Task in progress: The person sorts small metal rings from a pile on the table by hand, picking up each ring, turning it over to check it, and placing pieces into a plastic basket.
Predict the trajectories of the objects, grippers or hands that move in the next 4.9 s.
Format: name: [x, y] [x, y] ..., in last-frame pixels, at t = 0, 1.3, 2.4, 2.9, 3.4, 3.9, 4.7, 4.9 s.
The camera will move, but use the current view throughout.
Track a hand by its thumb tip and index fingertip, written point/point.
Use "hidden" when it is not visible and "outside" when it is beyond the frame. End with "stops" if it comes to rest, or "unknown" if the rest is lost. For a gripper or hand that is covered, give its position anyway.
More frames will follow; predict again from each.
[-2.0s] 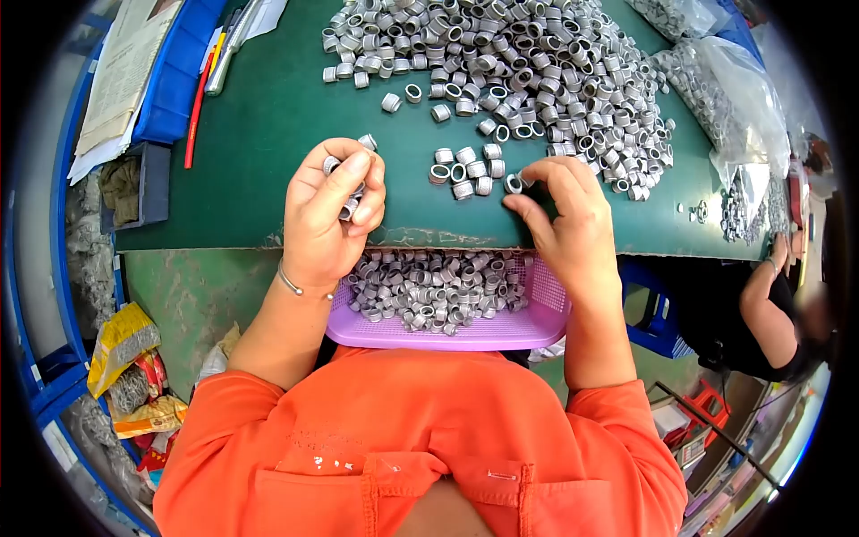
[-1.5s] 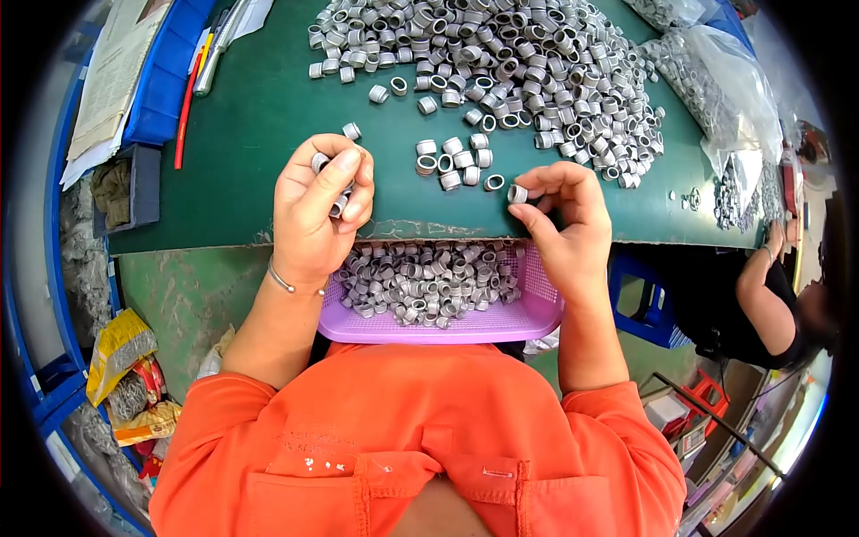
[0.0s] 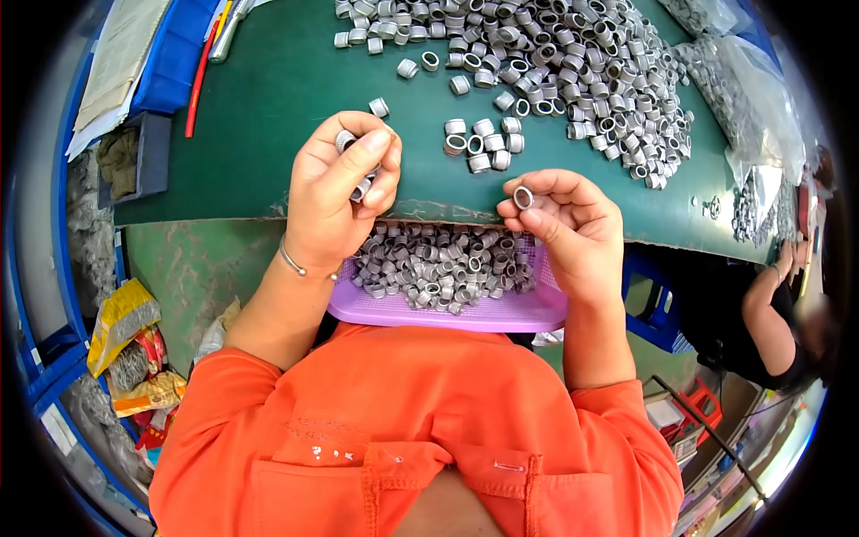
handful of metal rings: [356, 166] [419, 228] hidden [352, 162] [353, 162] [352, 161] outside outside
small metal ring: [523, 199] [470, 233] hidden hidden hidden hidden hidden hidden
small metal ring: [501, 160] [501, 160] [517, 194] hidden hidden hidden hidden hidden
small metal ring: [479, 162] [479, 162] [479, 162] [491, 181] [502, 198] hidden hidden hidden
left hand: [371, 133]/[385, 134] [462, 240]/[468, 223] unknown
right hand: [524, 209]/[524, 176] [469, 246]/[492, 231] [533, 200]/[505, 189] [484, 182]/[482, 156] [519, 195]/[498, 174] [522, 175]/[522, 158] [536, 163]/[547, 141] [538, 165]/[548, 145]

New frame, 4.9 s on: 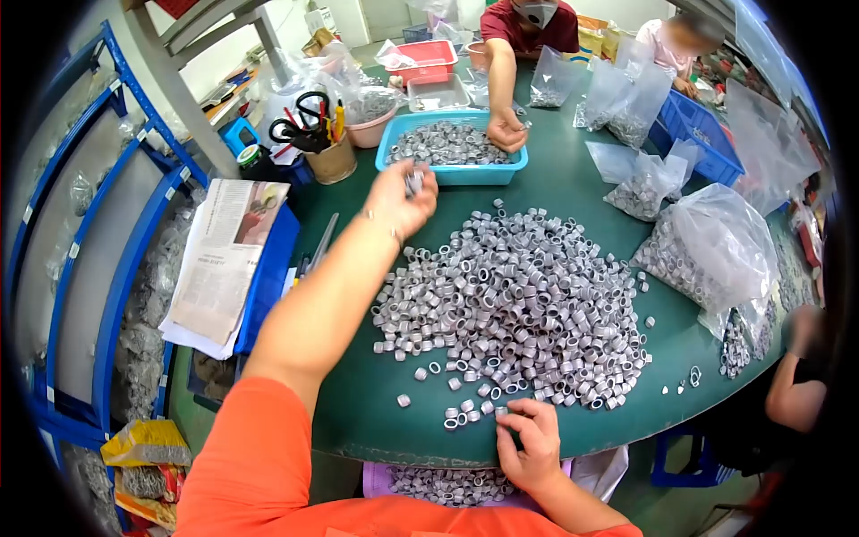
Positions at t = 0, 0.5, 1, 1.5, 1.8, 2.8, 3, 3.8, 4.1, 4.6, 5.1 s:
shiny metal piece: hidden hidden hidden hidden [514, 222] [475, 339] [481, 339] [472, 332] [475, 332] [473, 331] [479, 336]
left hand: [408, 159]/[421, 166] [426, 122]/[419, 121] [533, 137]/[526, 124] [524, 112]/[522, 108] [504, 212]/[513, 215] [457, 331]/[468, 327] [461, 337]/[471, 330] [458, 334]/[470, 328] [460, 336]/[472, 332] [463, 334]/[468, 332] [471, 342]/[474, 342]
right hand: [502, 429]/[503, 420] [502, 430]/[502, 423] [502, 432]/[503, 423] [502, 432]/[504, 423] [512, 417]/[511, 409] [482, 338]/[481, 332] [485, 336]/[480, 335] [478, 342]/[479, 335] [479, 340]/[480, 332] [479, 341]/[479, 332] [488, 334]/[478, 330]

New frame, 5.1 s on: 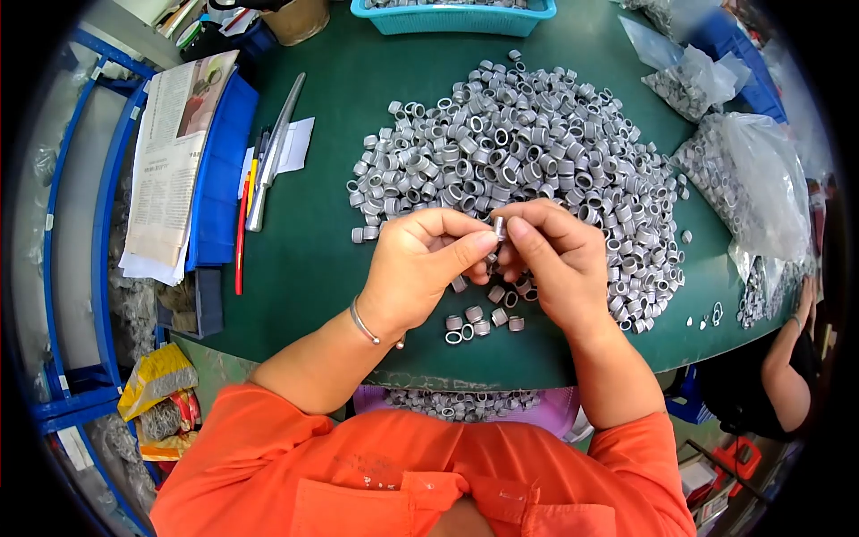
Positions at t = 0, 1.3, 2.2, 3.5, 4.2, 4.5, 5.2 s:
shiny metal piece: [499, 228] [554, 64] [494, 81] hidden hidden hidden hidden
left hand: [487, 237]/[490, 235] [499, 55]/[511, 59] [482, 91]/[474, 62] [516, 164]/[495, 110] [515, 163]/[495, 111] [513, 170]/[504, 116] [431, 345]/[425, 301]
right hand: [512, 226]/[497, 219] [571, 47]/[563, 56] [505, 88]/[499, 77] outside outside [585, 184]/[579, 165] [470, 358]/[460, 338]

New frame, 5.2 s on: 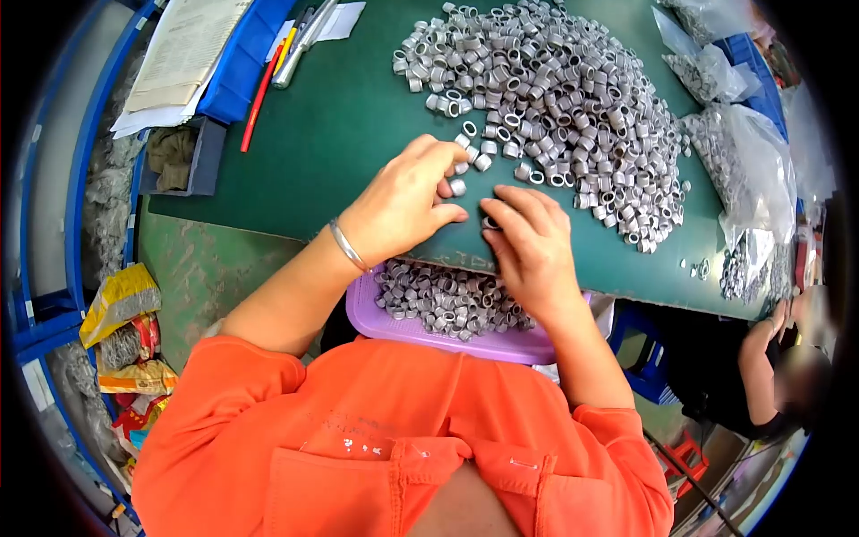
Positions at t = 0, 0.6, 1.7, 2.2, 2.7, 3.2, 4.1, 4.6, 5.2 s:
small metal ring: [545, 221] [551, 230] [556, 263] hidden hidden hidden hidden hidden hidden
small metal ring: [512, 214] [512, 214] [512, 214] [512, 214] [538, 244] [557, 257] hidden hidden hidden
small metal ring: [528, 207] [528, 207] [528, 207] [528, 207] [528, 207] [528, 207] [534, 214] [522, 274] hidden
small metal ring: [487, 220] [487, 220] [487, 220] [487, 220] [487, 220] [487, 220] [487, 220] [490, 233] [492, 237]
small metal ring: [502, 219] [502, 219] [502, 219] [502, 219] [502, 219] [502, 219] [502, 219] [502, 219] [523, 240]
left hand: [457, 211]/[464, 158] [483, 247]/[487, 228] [480, 244]/[486, 239] [479, 245]/[482, 241] [478, 245]/[481, 241] [480, 246]/[481, 243] [453, 284]/[454, 274] [490, 244]/[500, 223] [479, 226]/[495, 224]
right hand: [496, 231]/[494, 200] [547, 240]/[557, 221] [576, 264]/[558, 249] [553, 270]/[550, 263] [538, 253]/[550, 229] [571, 262]/[556, 244] [540, 223]/[538, 208] [543, 268]/[536, 258] [536, 240]/[530, 225]

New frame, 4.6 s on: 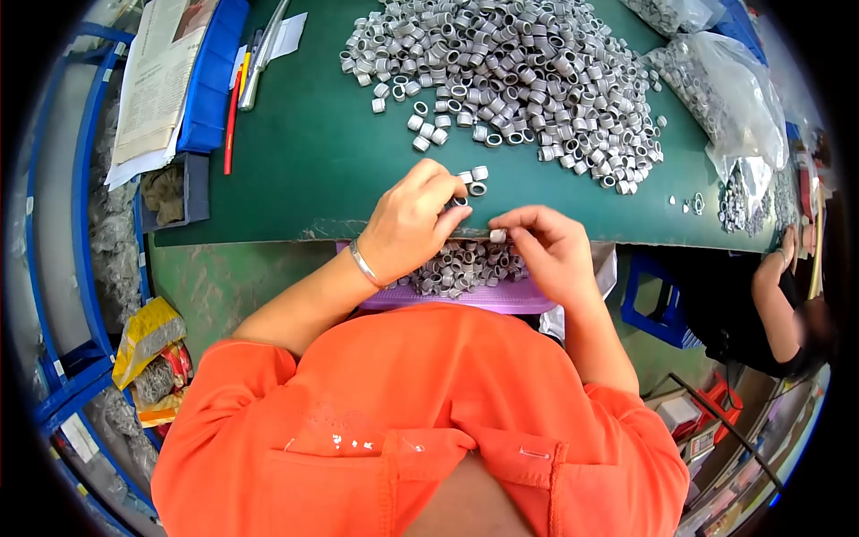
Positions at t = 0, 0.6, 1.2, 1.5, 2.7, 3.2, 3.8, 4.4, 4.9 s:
small metal ring: [459, 201] [456, 203] [450, 204] [450, 217] hidden hidden hidden hidden hidden
small metal ring: [478, 188] [490, 201] [492, 211] [490, 233] hidden hidden hidden hidden hidden
small metal ring: [464, 177] [464, 177] [464, 177] [464, 177] [458, 205] [462, 210] hidden hidden hidden
small metal ring: [479, 172] [479, 172] [479, 172] [479, 172] [492, 202] [490, 213] hidden hidden hidden
small metal ring: [434, 169] [434, 169] [434, 169] [434, 169] [434, 169] [434, 169] [442, 180] [450, 193] [453, 202]
left hand: [458, 211]/[462, 190] [437, 197]/[455, 192] [430, 200]/[453, 189] [436, 213]/[454, 205] [442, 199]/[457, 190] [442, 208]/[459, 196] [414, 191]/[412, 172] [433, 188]/[445, 176] [440, 205]/[451, 188]
right hand: [513, 225]/[505, 217] [498, 200]/[490, 186] [503, 211]/[501, 192] [498, 243]/[498, 226] [505, 203]/[486, 185] [502, 215]/[491, 195] [447, 176]/[441, 156] [485, 185]/[478, 175] [481, 195]/[478, 185]

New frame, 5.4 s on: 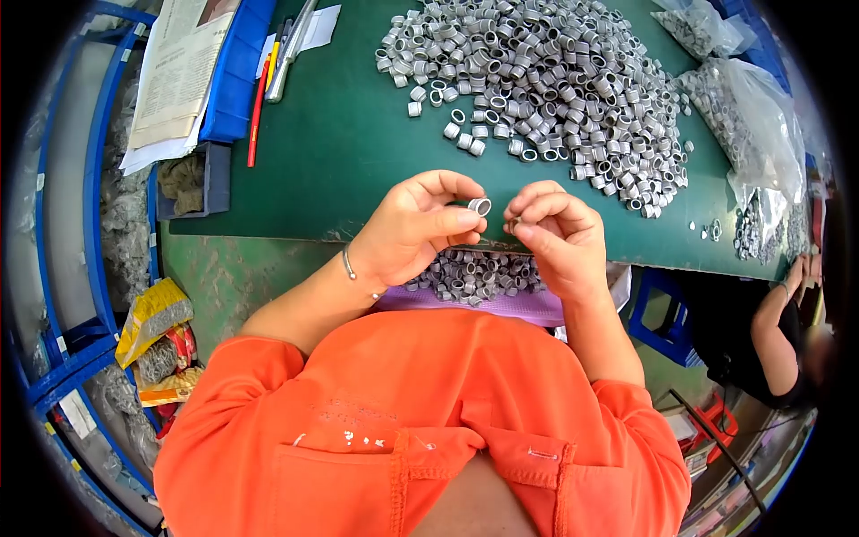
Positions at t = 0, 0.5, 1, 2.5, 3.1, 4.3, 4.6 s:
small metal ring: [476, 148] [476, 148] [510, 193] hidden hidden hidden hidden
small metal ring: [464, 141] [464, 141] [464, 141] [464, 141] [491, 184] [443, 39] [431, 10]
small metal ring: hidden hidden [539, 161] [539, 161] [515, 170] hidden hidden
left hand: [464, 211]/[478, 193] [435, 237]/[446, 230] [470, 197]/[469, 178] [468, 265]/[480, 270] [484, 195]/[489, 167] [470, 192]/[481, 203] [425, 0]/[438, 2]
right hand: [520, 231]/[525, 217] [499, 194]/[489, 178] [530, 202]/[524, 183] [518, 266]/[509, 271] [524, 181]/[529, 167] [521, 191]/[524, 174] [529, 178]/[530, 154]

